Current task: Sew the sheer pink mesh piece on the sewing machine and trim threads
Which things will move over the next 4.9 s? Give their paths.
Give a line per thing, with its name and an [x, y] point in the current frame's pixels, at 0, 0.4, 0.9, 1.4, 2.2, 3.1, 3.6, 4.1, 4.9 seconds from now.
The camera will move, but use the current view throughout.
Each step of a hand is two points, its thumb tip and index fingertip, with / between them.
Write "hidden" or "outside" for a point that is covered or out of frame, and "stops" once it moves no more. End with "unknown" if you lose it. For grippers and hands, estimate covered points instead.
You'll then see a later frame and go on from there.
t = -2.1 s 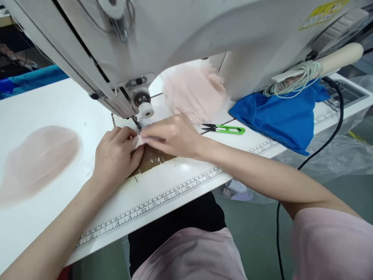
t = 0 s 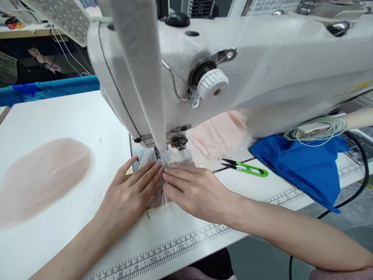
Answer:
sheer pink mesh piece: [161, 173] [161, 172] [161, 171] [162, 171] [161, 167] [160, 164] [160, 161] [159, 157] [158, 156]
left hand: [153, 184]/[165, 172] [154, 183]/[164, 171] [155, 181]/[166, 169] [154, 184]/[165, 175] [154, 184]/[164, 174] [153, 186]/[163, 176] [158, 191]/[163, 179] [153, 181]/[160, 168] [153, 185]/[158, 171]
right hand: [169, 183]/[170, 187] [170, 181]/[170, 186] [172, 179]/[171, 184] [172, 177]/[169, 181] [172, 176]/[168, 179] [169, 177]/[168, 180] [169, 176]/[165, 176] [172, 162]/[164, 163] [174, 167]/[162, 168]

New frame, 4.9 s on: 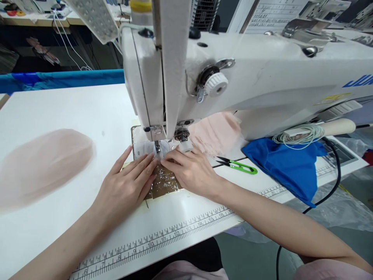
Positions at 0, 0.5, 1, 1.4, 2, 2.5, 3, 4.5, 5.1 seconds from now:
sheer pink mesh piece: [160, 149] [160, 148] [159, 146] [157, 148] [158, 148] [116, 180] [115, 187] outside outside
green thread snips: [237, 166] [237, 166] [237, 166] [237, 166] [237, 166] [239, 166] [243, 174] [154, 232] [173, 206]
left hand: [153, 175]/[159, 163] [156, 175]/[156, 161] [156, 171]/[156, 155] [156, 166]/[156, 150] [156, 167]/[154, 149] [99, 180]/[101, 164] [89, 183]/[83, 192] [95, 267]/[99, 220] outside/[123, 226]
right hand: [174, 160]/[163, 161] [174, 160]/[164, 163] [173, 157]/[163, 156] [174, 156]/[162, 154] [179, 153]/[168, 155] [237, 168]/[229, 162] [260, 190]/[242, 175] outside/[105, 270] [139, 241]/[133, 224]

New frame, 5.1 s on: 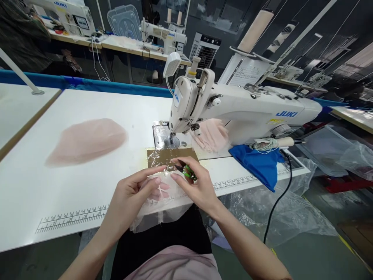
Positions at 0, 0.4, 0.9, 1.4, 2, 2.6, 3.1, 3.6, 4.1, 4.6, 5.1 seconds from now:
sheer pink mesh piece: [161, 201] [164, 202] [167, 199] [165, 197] [166, 199] [165, 199] [166, 200] [166, 200] [173, 202] [179, 195] [178, 201]
green thread snips: [186, 171] [189, 188] [191, 185] [189, 184] [187, 188] [185, 188] [185, 188] [185, 188] [197, 188] [214, 178] [196, 179]
left hand: [163, 176]/[163, 167] [169, 183]/[165, 167] [171, 180]/[168, 168] [171, 181]/[167, 169] [174, 181]/[168, 171] [173, 180]/[169, 170] [174, 181]/[170, 170] [174, 181]/[170, 171] [175, 182]/[173, 172] [178, 184]/[177, 173] [180, 192]/[174, 171]
right hand: [174, 174]/[172, 163] [175, 190]/[175, 181] [178, 186]/[180, 179] [181, 188]/[177, 175] [183, 191]/[176, 175] [182, 191]/[175, 176] [183, 190]/[177, 177] [183, 189]/[176, 177] [181, 186]/[179, 185] [189, 185]/[187, 173] [176, 184]/[176, 175]

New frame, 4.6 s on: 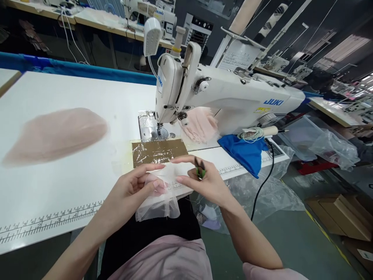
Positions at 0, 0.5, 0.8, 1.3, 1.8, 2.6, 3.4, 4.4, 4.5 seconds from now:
sheer pink mesh piece: [163, 191] [162, 196] [164, 199] [163, 201] [162, 199] [158, 198] [146, 206] [142, 212] [142, 212]
green thread snips: [199, 170] [181, 172] [183, 176] [184, 190] [189, 180] [187, 179] [177, 227] [163, 210] [162, 213]
left hand: [161, 179]/[162, 167] [164, 187]/[159, 165] [161, 183]/[158, 165] [161, 182]/[156, 166] [163, 182]/[159, 168] [161, 181]/[156, 167] [140, 194]/[145, 195] [139, 197]/[146, 208] [140, 196]/[146, 209]
right hand: [174, 179]/[172, 166] [160, 179]/[161, 169] [162, 179]/[162, 171] [165, 187]/[161, 185] [171, 180]/[172, 181] [166, 182]/[165, 174] [158, 233]/[159, 232] [160, 190]/[150, 191] [161, 190]/[151, 191]

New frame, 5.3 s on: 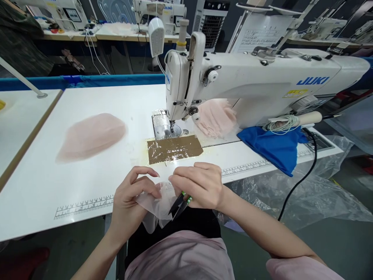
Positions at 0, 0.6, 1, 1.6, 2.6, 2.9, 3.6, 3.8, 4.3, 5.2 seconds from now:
sheer pink mesh piece: [159, 202] [159, 201] [167, 204] [163, 204] [166, 207] [166, 208] [166, 209] [167, 210] [166, 208] [168, 204]
green thread snips: [182, 201] [188, 185] [186, 184] [191, 180] [180, 191] [178, 192] [177, 192] [178, 193] [185, 186] [184, 191]
left hand: [157, 186]/[159, 200] [156, 190]/[162, 201] [158, 196]/[167, 206] [156, 195]/[162, 203] [158, 198]/[163, 206] [159, 198]/[167, 208] [158, 199]/[167, 208] [158, 200]/[167, 209] [160, 199]/[167, 206] [165, 207]/[166, 215]
right hand: [181, 182]/[171, 185] [170, 193]/[168, 177] [168, 188]/[166, 190] [182, 185]/[171, 171] [176, 195]/[166, 182] [175, 196]/[164, 184] [175, 197]/[163, 185] [175, 197]/[163, 184] [177, 190]/[165, 175] [167, 196]/[167, 195]

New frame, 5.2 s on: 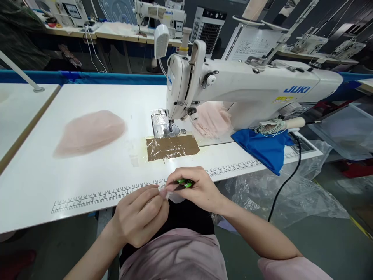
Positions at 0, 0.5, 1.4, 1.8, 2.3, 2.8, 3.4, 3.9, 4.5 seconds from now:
sheer pink mesh piece: [167, 195] [165, 194] [166, 194] [163, 194] [167, 200] [162, 199] [159, 196] [137, 180] [138, 171]
green thread snips: [183, 184] [176, 188] [176, 186] [194, 186] [184, 174] [178, 163] [187, 149] [234, 158] [233, 153]
left hand: [164, 199]/[166, 206] [161, 197]/[163, 201] [163, 197]/[165, 201] [152, 184]/[162, 182] [167, 190]/[165, 189] [165, 196]/[164, 190] [157, 180]/[158, 177] [124, 161]/[136, 157] [117, 154]/[128, 145]
right hand: [167, 188]/[166, 187] [176, 191]/[168, 175] [173, 189]/[167, 178] [170, 201]/[173, 175] [170, 175]/[164, 174] [160, 166]/[161, 171] [176, 151]/[173, 147] [227, 158]/[222, 150] [176, 203]/[165, 197]

